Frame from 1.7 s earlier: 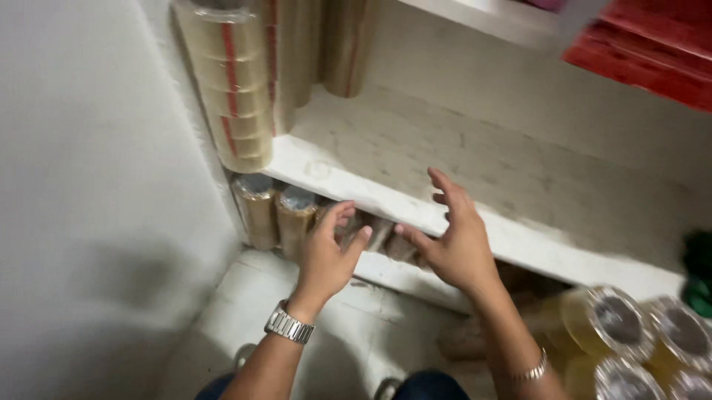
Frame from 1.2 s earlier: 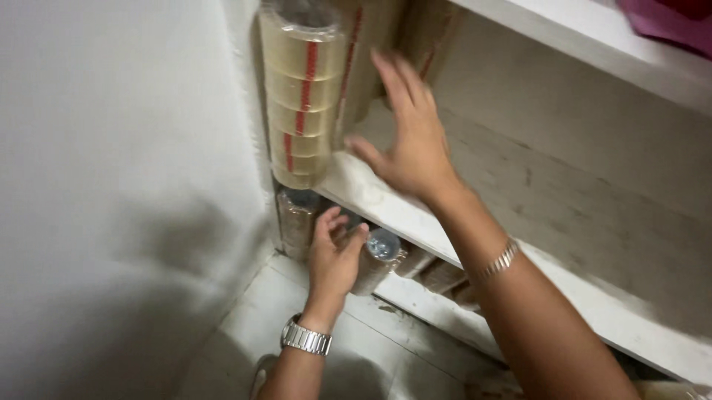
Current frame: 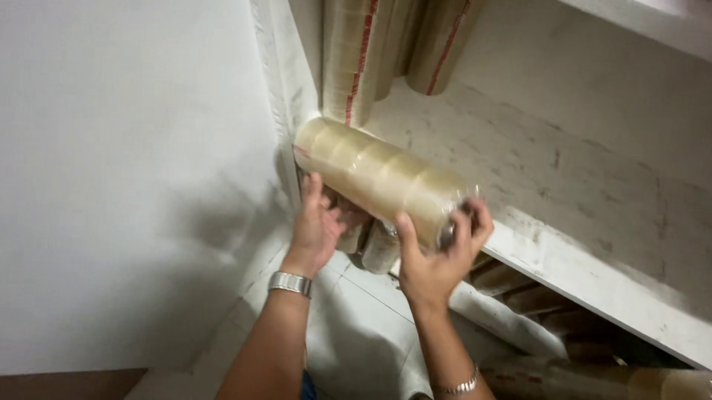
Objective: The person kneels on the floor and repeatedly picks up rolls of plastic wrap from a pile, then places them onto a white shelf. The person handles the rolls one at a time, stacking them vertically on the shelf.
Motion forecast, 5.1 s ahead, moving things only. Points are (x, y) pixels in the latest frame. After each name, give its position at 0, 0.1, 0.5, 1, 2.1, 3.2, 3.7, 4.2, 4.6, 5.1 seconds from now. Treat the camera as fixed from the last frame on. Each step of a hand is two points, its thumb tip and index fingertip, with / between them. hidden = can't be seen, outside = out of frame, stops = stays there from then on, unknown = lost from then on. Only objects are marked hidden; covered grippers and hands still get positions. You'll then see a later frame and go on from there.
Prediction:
wrapped stack of clear tape rolls: (384, 181) (383, 189) (368, 224) (415, 302) (467, 326) (451, 352) stops
wrapped stack of clear tape rolls: (349, 61) (349, 61) (349, 61) (349, 61) (349, 61) (349, 61) (370, 68) (381, 162) (403, 178) (403, 269)
left hand: (311, 163)/(308, 168) (318, 166)/(321, 164) (328, 185)/(326, 200) (370, 290)/(390, 306) (451, 344)/(447, 337) (374, 228)/(381, 231) (358, 224)/(366, 221) (359, 211)/(362, 214) (356, 209)/(340, 213) (348, 230)/(348, 252)
right hand: (396, 216)/(439, 217) (400, 237)/(437, 234) (408, 261)/(423, 251) (416, 325)/(454, 272) (450, 332)/(478, 307) (357, 36)/(382, 67) (365, 78)/(420, 32) (377, 231)/(434, 175) (420, 238)/(476, 195) (427, 327)/(462, 253)

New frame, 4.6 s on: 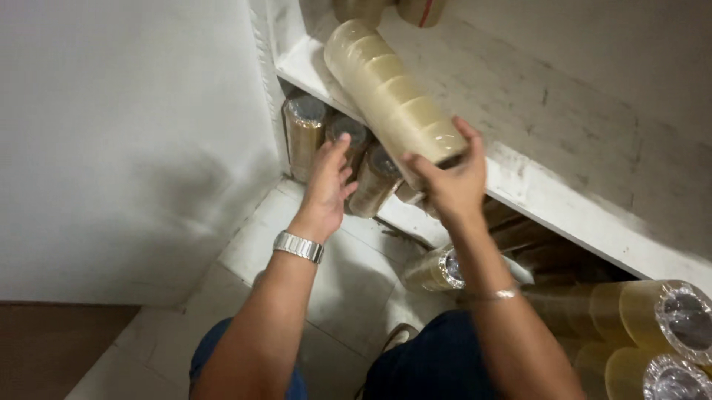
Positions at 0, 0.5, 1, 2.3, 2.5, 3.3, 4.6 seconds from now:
wrapped stack of clear tape rolls: (395, 102) (393, 198) (393, 239) (410, 245) stops
wrapped stack of clear tape rolls: (358, 10) (358, 10) (358, 10) (358, 10) (358, 10) outside (414, 77)
left hand: (347, 132)/(328, 144) (339, 154)/(337, 184) (403, 220)/(401, 225) (394, 65)/(381, 14) outside outside (365, 39)/(355, 32)
right hand: (412, 161)/(468, 119) (418, 242)/(453, 173) (388, 260)/(396, 215) (397, 214)/(403, 196) (392, 207)/(396, 189) outside (420, 118)/(493, 84)

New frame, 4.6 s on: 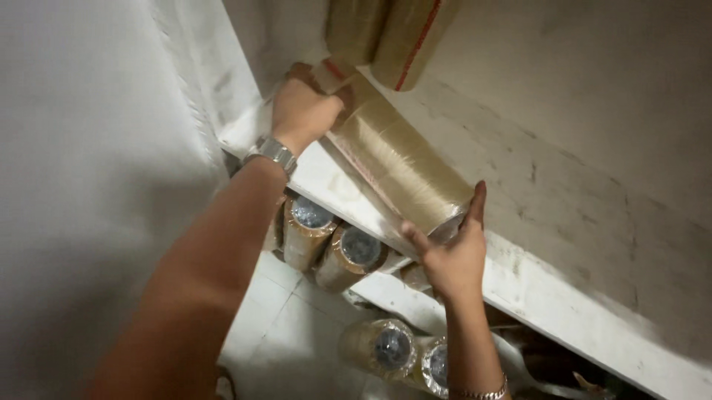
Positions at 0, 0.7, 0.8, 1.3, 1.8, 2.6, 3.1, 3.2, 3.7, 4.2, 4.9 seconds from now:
wrapped stack of clear tape rolls: (392, 152) (372, 183) (369, 186) (344, 289) (337, 330) (331, 352) (340, 345) (342, 338) (348, 338) (348, 341) (336, 391)
wrapped stack of clear tape rolls: (412, 42) (412, 42) (412, 42) (412, 42) (412, 42) (412, 42) (412, 42) (412, 42) (414, 30) (416, 65) (420, 121)
left hand: (332, 116)/(320, 111) (291, 117)/(271, 126) (277, 113)/(262, 138) (242, 231)/(243, 235) (288, 310)/(297, 316) (323, 330)/(320, 316) (327, 331)/(322, 318) (327, 343)/(322, 313) (338, 339)/(326, 314) (337, 348)/(324, 315) (363, 300)/(357, 277)
right hand: (401, 221)/(489, 181) (421, 250)/(465, 229) (426, 253)/(470, 233) (390, 322)/(428, 294) (333, 369)/(367, 333) (321, 378)/(323, 336) (346, 343)/(343, 330) (384, 236)/(395, 208) (429, 23)/outside unknown

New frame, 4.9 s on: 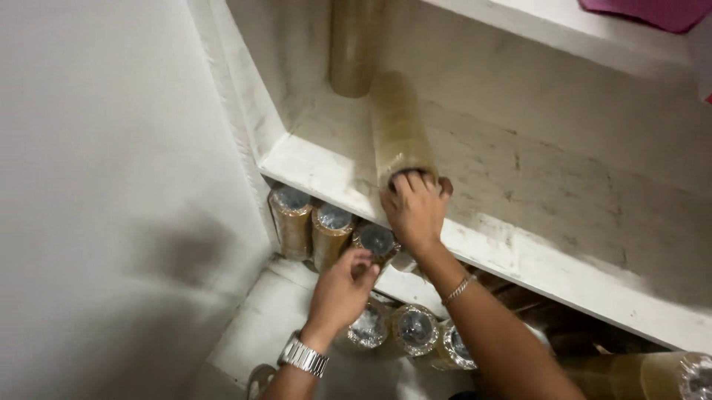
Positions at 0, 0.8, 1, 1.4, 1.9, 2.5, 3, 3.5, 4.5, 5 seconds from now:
wrapped stack of clear tape rolls: (400, 131) (398, 136) (401, 154) (396, 172) (386, 200) (378, 223) (352, 251) (319, 265) (314, 293) (311, 299)
left hand: (377, 270)/(372, 257) (382, 252)/(374, 238) (374, 252)/(366, 238) (356, 246)/(339, 226) (345, 229)/(290, 190) (324, 200)/(284, 194) (294, 224)/(272, 230) (293, 257)/(298, 267) (296, 305)/(286, 296) (295, 309)/(288, 303)
right hand: (382, 193)/(393, 185) (385, 197)/(431, 159) (407, 216)/(444, 165) (451, 231)/(450, 166) (424, 246)/(432, 219) (425, 276)/(474, 247) (398, 286)/(409, 263) (307, 289)/(312, 278) (308, 321)/(310, 312) (304, 335)/(313, 327)

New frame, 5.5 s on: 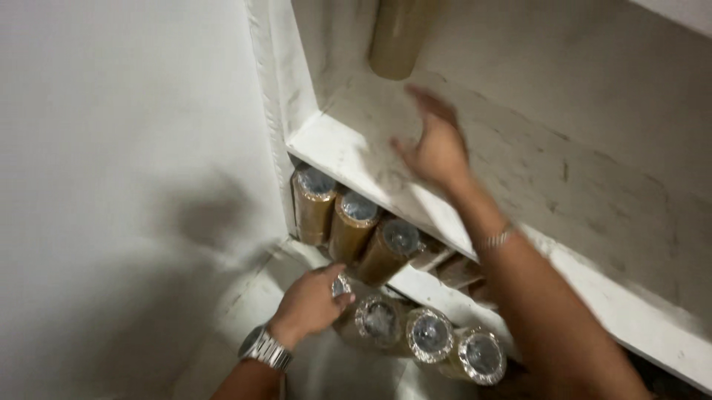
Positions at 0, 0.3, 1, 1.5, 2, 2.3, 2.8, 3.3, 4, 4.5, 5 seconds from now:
wrapped stack of clear tape rolls: (400, 38) (400, 38) (387, 18) (393, 15) (426, 95) (431, 103) (442, 112) (493, 173) (478, 189) (470, 220) (460, 228)
left hand: (356, 297)/(347, 266) (347, 289)/(340, 262) (341, 284)/(339, 255) (360, 274)/(356, 245) (372, 259)/(368, 230) (383, 255)/(380, 235) (399, 230)/(390, 200) (456, 138)/(419, 102) (419, 152)/(389, 132) (403, 190)/(369, 164) (400, 215)/(361, 189)
right hand: (392, 140)/(409, 88) (394, 56)/outside outside (413, 16)/outside (405, 160)/(425, 151) (415, 168)/(433, 174) (424, 172)/(475, 131) (515, 241)/(530, 172) (504, 255)/(531, 183) (489, 277)/(518, 225) (499, 282)/(530, 273)

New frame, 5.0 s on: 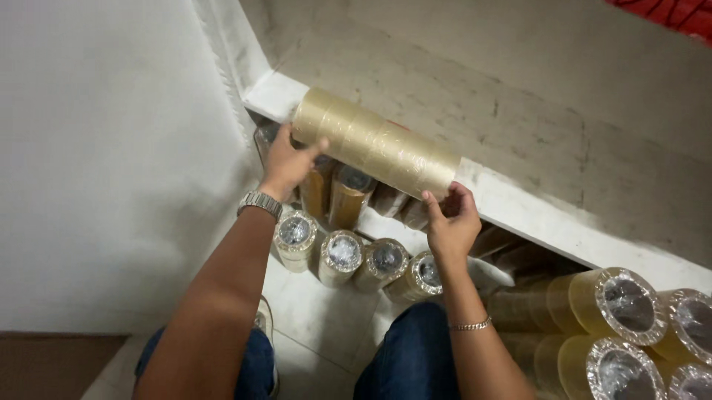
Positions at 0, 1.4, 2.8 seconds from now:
wrapped stack of clear tape rolls: (376, 144) (302, 276) (318, 290)
left hand: (328, 139)/(299, 125) (282, 291)/(297, 296) (398, 267)/(387, 239)
right hand: (422, 195)/(446, 184) (305, 302)/(306, 299) (406, 320)/(420, 308)

